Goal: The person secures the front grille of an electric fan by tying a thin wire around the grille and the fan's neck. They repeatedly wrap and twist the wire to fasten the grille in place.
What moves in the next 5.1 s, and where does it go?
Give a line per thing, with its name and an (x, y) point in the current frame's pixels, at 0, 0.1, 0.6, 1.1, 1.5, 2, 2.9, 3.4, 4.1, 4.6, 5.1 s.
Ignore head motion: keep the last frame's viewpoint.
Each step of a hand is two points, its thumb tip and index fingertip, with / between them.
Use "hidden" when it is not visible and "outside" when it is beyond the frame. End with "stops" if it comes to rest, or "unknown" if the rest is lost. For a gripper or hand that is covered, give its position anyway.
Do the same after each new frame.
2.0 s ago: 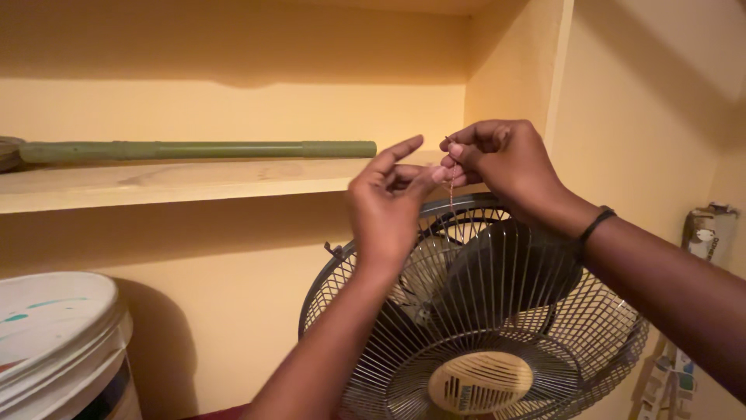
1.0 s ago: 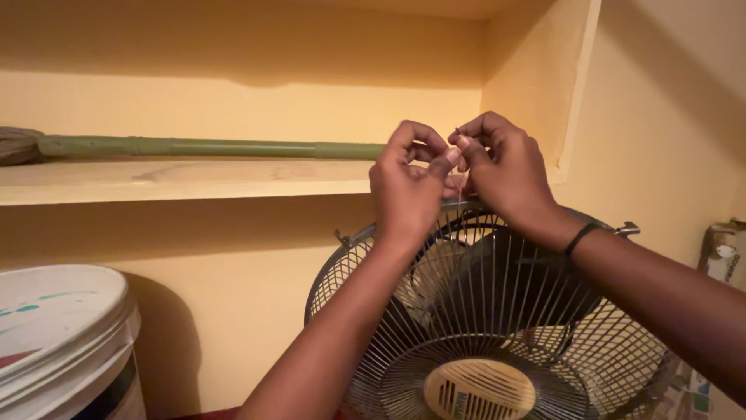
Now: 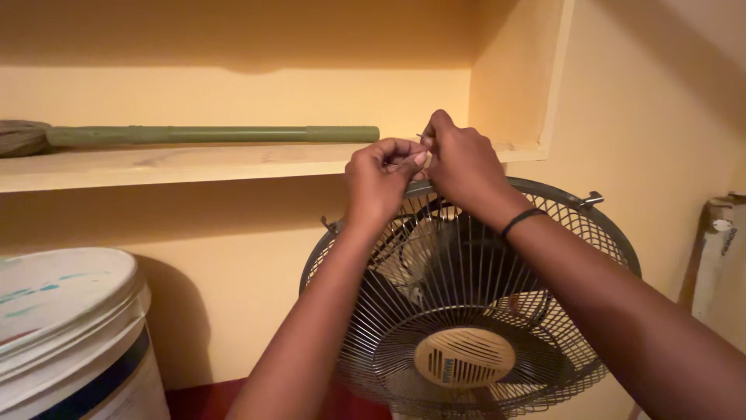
thin pinkish wire: (427, 166) (429, 166) (441, 171) (439, 171) (439, 169) (439, 172) (433, 177) (434, 186) (440, 192) (434, 182) (432, 174)
left hand: (424, 153)/(423, 149) (427, 156)/(427, 153) (434, 190)/(433, 165) (429, 186)/(425, 180) (426, 179)/(429, 179) (422, 181)/(425, 181) (422, 181)/(416, 169) (428, 178)/(418, 161) (429, 194)/(416, 163) (422, 181)/(409, 173) (413, 155)/(413, 141)
right hand: (424, 157)/(435, 140) (424, 156)/(436, 141) (443, 121)/(443, 123) (440, 122)/(439, 126) (432, 130)/(433, 132) (445, 121)/(443, 124) (456, 160)/(445, 160) (450, 197)/(449, 180) (433, 199)/(451, 186) (449, 195)/(456, 181) (451, 192)/(448, 172)

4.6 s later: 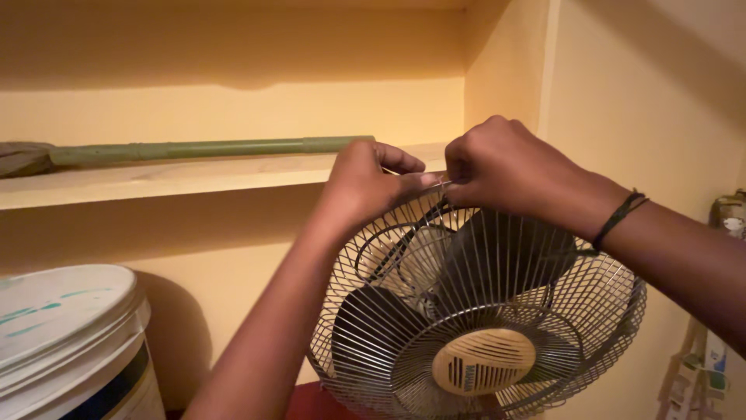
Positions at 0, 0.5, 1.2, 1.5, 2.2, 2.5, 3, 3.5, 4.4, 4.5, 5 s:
thin pinkish wire: (441, 183) (438, 175) (437, 187) (438, 185) (445, 177) (447, 180) (451, 179) (458, 180) (445, 183) (446, 184) (455, 184)
left hand: (429, 182)/(414, 175) (417, 157)/(417, 143) (434, 197)/(417, 193) (427, 187)/(410, 152) (425, 157)/(419, 162) (430, 154)/(430, 162) (444, 189)/(423, 182) (435, 194)/(437, 177) (438, 191)/(431, 184) (436, 197)/(433, 182) (432, 213)/(441, 197)
right hand: (457, 195)/(463, 180) (458, 192)/(454, 172) (459, 194)/(460, 172) (460, 195)/(465, 175) (461, 192)/(455, 163) (462, 193)/(460, 165) (455, 197)/(458, 169) (449, 198)/(460, 176) (457, 196)/(451, 165) stops

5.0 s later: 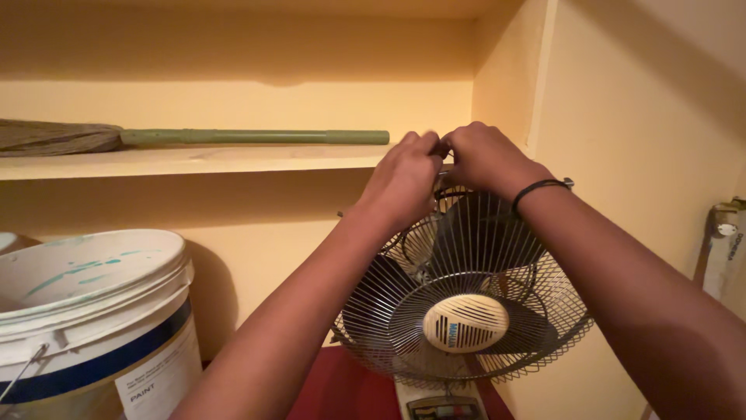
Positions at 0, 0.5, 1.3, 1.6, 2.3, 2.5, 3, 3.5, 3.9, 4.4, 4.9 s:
thin pinkish wire: (443, 170) (439, 175) (440, 167) (442, 170) (441, 167) (443, 167) (439, 165) (437, 165) (439, 158) (433, 165) (429, 162)
left hand: (423, 191)/(430, 179) (424, 186)/(425, 184) (431, 181)/(427, 181) (433, 184)/(433, 182) (425, 170)/(430, 165) (422, 179)/(431, 173) (435, 167)/(426, 166) (423, 163)/(416, 160) (420, 176)/(436, 162) (415, 158)/(417, 158) (433, 142)/(430, 124)
right hand: (447, 182)/(440, 156) (447, 184)/(446, 157) (438, 163)/(447, 155) (432, 157)/(442, 157) (446, 154)/(451, 153) (445, 151)/(447, 153) (439, 146)/(442, 148) (452, 140)/(450, 139) (440, 135)/(446, 138) (441, 157)/(436, 157) (435, 158)/(435, 133)

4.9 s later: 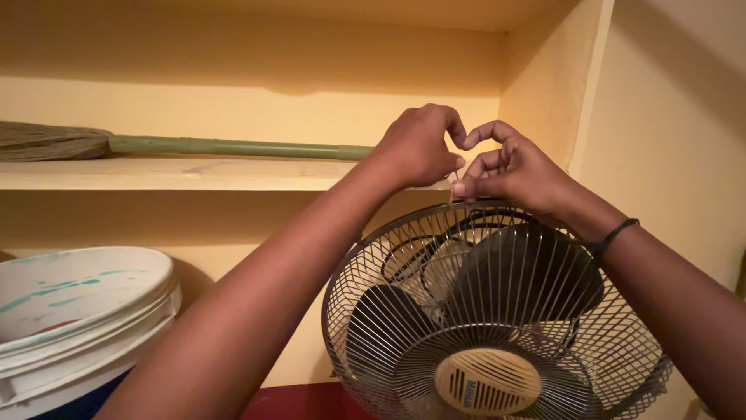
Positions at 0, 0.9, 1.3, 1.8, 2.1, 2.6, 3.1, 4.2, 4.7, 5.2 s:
thin pinkish wire: (453, 187) (469, 187) stops
left hand: (459, 164)/(457, 142) (454, 218)/(455, 174) (454, 163)/(448, 166) (453, 171)/(450, 169) (454, 183)/(458, 175) (459, 186)/(460, 184) (459, 184)/(463, 165) (456, 173)/(450, 170) (451, 176)/(433, 155) (455, 182)/(437, 151)
right hand: (460, 183)/(462, 153) (472, 177)/(476, 175) (470, 178)/(472, 175) (469, 175)/(471, 171) stops

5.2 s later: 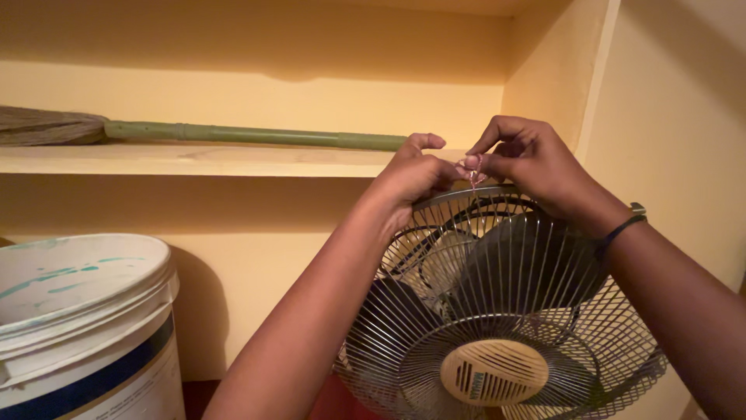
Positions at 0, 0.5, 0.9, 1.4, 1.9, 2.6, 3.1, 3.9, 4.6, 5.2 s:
thin pinkish wire: (473, 175) (469, 171) (467, 169) (473, 168) (473, 171) (476, 170) (472, 175) (473, 176) (470, 180) (464, 192)
left hand: (460, 174)/(441, 142) (468, 179)/(448, 144) (466, 176)/(440, 142) (476, 178)/(458, 172) (468, 172)/(462, 168) (477, 176)/(466, 172) (459, 166)/(454, 166) (447, 152)/(445, 160) (452, 179)/(449, 183) (449, 215)/(455, 199)
right hand: (474, 162)/(479, 163) (477, 162)/(480, 160) (475, 160)/(478, 158) (476, 158)/(482, 154) (474, 156)/(481, 154) (477, 156)/(480, 154) (478, 153)/(482, 153) (480, 151)/(481, 150) (475, 147)/(482, 152) (490, 137)/(496, 120)

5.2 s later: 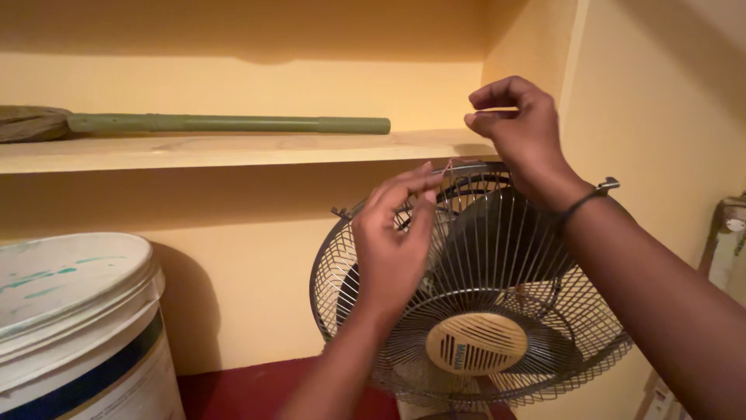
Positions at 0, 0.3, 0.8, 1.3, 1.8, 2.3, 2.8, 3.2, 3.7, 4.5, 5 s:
left hand: (431, 196)/(437, 179) (449, 323)/(446, 299) (487, 395)/(468, 341) outside/(478, 385) outside outside outside outside outside/(528, 411) outside/(446, 414) outside/(361, 418)
right hand: (470, 116)/(476, 99) (524, 245)/(525, 231) (502, 387)/(513, 348) outside/(520, 390) outside outside outside outside outside/(595, 403) outside/(545, 419) outside

